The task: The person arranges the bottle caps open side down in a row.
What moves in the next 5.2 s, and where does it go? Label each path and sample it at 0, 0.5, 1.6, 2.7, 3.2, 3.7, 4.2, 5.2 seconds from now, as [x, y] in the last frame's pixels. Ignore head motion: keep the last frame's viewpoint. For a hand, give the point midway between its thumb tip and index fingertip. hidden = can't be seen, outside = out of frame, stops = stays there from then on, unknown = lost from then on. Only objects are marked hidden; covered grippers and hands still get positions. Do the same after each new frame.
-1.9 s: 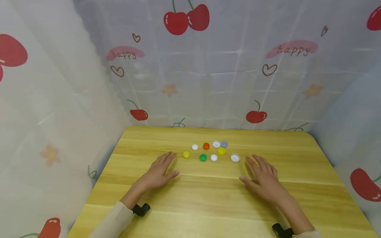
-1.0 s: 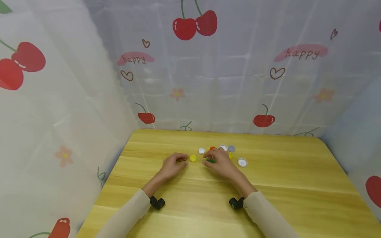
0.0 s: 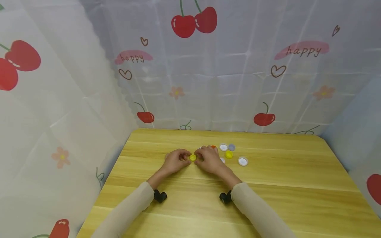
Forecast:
yellow bottle cap: [193, 157] [193, 158] [201, 160] [215, 177] [218, 182] [217, 185] [215, 180] [216, 182]
left hand: [193, 158] [194, 159] [202, 162] [216, 179] [216, 182] stops
right hand: [196, 159] [195, 159] [203, 162] [218, 180] [221, 184] [221, 186] [220, 178] [220, 183]

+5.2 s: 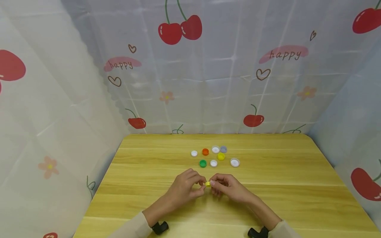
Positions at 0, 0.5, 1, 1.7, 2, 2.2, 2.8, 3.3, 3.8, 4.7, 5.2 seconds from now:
yellow bottle cap: [208, 184] [209, 184] [209, 184] [189, 187] [176, 190] [171, 190] stops
left hand: [206, 185] [208, 185] [209, 185] [190, 189] [177, 192] [172, 192] [170, 193] [170, 193] [185, 178] [202, 164] [203, 164]
right hand: [212, 185] [213, 184] [212, 186] [192, 189] [179, 191] [174, 191] [172, 192] [171, 192] [193, 173] [204, 164] [204, 164]

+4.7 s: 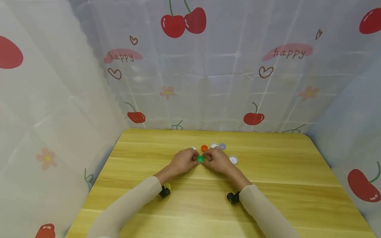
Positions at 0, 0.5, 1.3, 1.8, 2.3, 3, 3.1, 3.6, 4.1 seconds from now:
green bottle cap: [200, 159] [201, 159] [204, 178] [206, 178] [205, 180] [203, 176] [202, 174] [204, 179] [206, 177]
left hand: [201, 161] [201, 161] [205, 179] [204, 179] [203, 182] [201, 178] [200, 177] [203, 179] [203, 178]
right hand: [203, 161] [203, 161] [207, 180] [209, 181] [208, 182] [208, 179] stops

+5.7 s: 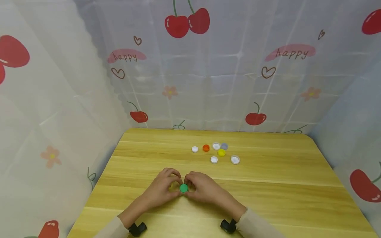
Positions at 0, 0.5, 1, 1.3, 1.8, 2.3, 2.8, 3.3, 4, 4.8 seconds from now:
white bottle cap with green print: [195, 149] [195, 149] [195, 149] [195, 149] [195, 149] [195, 149] [194, 149] [197, 158] [202, 179] [204, 180]
left hand: [184, 190] [182, 190] [185, 188] [189, 170] [194, 150] [195, 150] [195, 151] [197, 159] [202, 181] [201, 181]
right hand: [186, 190] [185, 190] [187, 185] [197, 169] [197, 150] [197, 149] [196, 150] [199, 159] [204, 181] [206, 181]

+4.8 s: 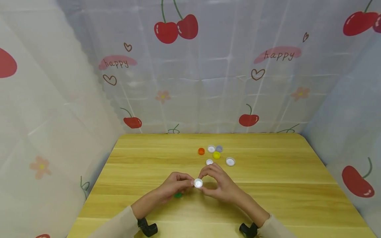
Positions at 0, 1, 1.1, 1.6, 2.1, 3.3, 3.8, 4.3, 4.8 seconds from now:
white bottle cap with green print: [198, 183] [196, 182] [197, 182] [199, 183] [199, 182] [190, 192] [190, 195] stops
left hand: [196, 184] [194, 184] [194, 185] [198, 185] [198, 185] [191, 194] [190, 197] [191, 196] [197, 180]
right hand: [201, 184] [201, 183] [200, 183] [202, 183] [201, 183] [193, 193] [191, 196] [192, 196] [206, 177]

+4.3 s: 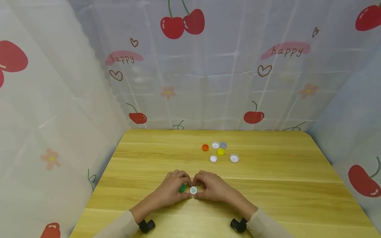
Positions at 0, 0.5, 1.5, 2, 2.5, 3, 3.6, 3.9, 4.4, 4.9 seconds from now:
white bottle cap with red print: [213, 159] [213, 159] [213, 159] [213, 160] [211, 173] [213, 175] [213, 178] [210, 177] [211, 182] [213, 176]
left hand: [195, 192] [201, 176] [212, 160] [214, 162] [212, 174] [211, 174] [210, 179] [208, 179] [210, 183] [212, 179]
right hand: [196, 192] [210, 173] [215, 162] [216, 163] [216, 175] [217, 177] [217, 180] [216, 177] [216, 182] [215, 177]

